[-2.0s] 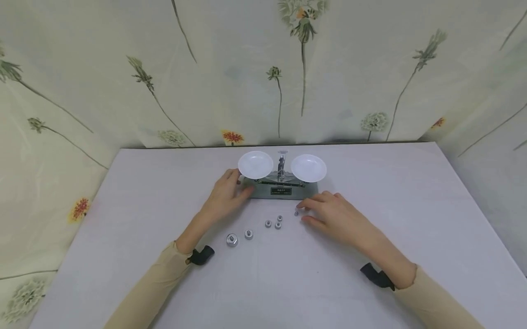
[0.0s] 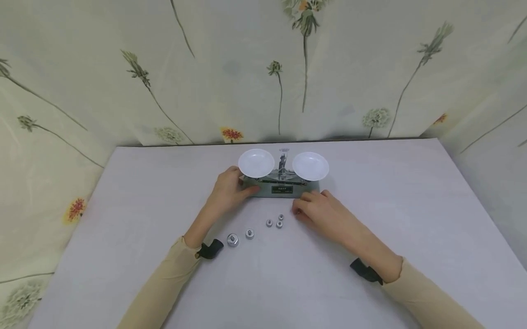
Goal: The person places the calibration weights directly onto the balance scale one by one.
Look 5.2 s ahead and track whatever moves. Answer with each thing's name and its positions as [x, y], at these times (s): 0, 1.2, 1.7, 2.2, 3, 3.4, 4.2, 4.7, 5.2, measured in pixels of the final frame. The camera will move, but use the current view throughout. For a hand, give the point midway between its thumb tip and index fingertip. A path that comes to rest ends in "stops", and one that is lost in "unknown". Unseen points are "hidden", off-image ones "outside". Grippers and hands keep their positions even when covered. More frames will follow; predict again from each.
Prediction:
right hand: [305, 212] [311, 203] [314, 201] [320, 197] [318, 178] [316, 172] stops

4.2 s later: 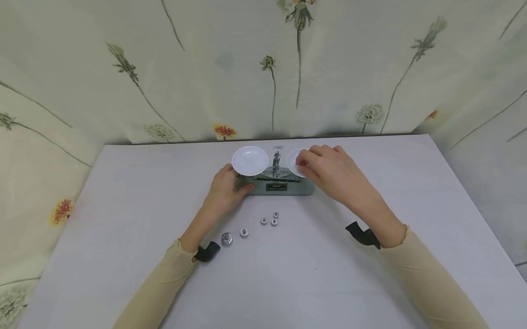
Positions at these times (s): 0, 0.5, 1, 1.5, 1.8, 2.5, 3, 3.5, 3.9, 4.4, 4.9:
right hand: [310, 168] [309, 167] [308, 167] [307, 167] [307, 167] [308, 167] [305, 171] [301, 178] [300, 184] [300, 186] [294, 196]

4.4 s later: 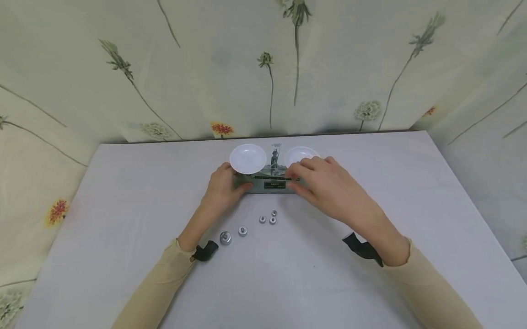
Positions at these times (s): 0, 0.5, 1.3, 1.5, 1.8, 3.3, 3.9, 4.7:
right hand: [299, 183] [293, 194] [287, 205] [286, 206] [286, 207] [285, 214] [286, 213] [293, 212]

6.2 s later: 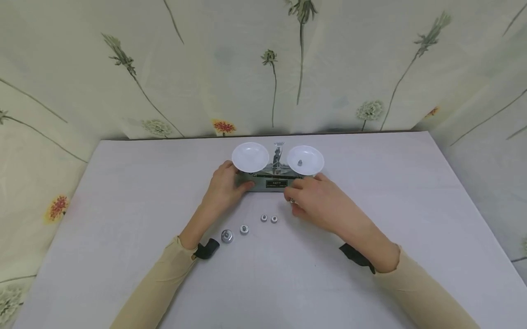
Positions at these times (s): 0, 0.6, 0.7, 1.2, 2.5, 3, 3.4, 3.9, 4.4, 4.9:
small silver calibration weight: [292, 201] [296, 196] [297, 196] [299, 185] [308, 164] stops
right hand: [301, 203] [305, 199] [306, 198] [310, 188] [319, 167] [318, 167] [319, 169] [318, 168] [318, 170] [313, 177]

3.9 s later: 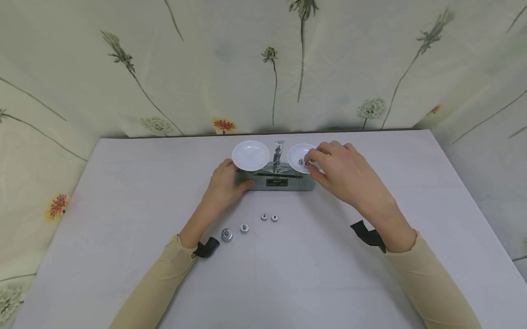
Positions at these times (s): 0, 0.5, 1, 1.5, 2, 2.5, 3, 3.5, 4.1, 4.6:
right hand: [319, 167] [319, 168] [314, 175] [300, 196] [293, 208] [289, 212] [285, 218] stops

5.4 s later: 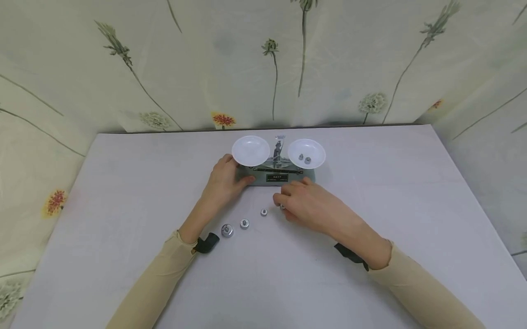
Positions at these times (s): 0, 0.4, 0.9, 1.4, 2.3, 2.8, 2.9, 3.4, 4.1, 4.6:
medium silver calibration weight: [282, 207] [286, 202] [298, 193] [308, 183] [319, 167] [320, 161] [320, 159] [317, 155] [314, 153] [314, 152]
right hand: [293, 207] [297, 202] [308, 195] [318, 189] [329, 173] [330, 165] [330, 163] [327, 161] stops

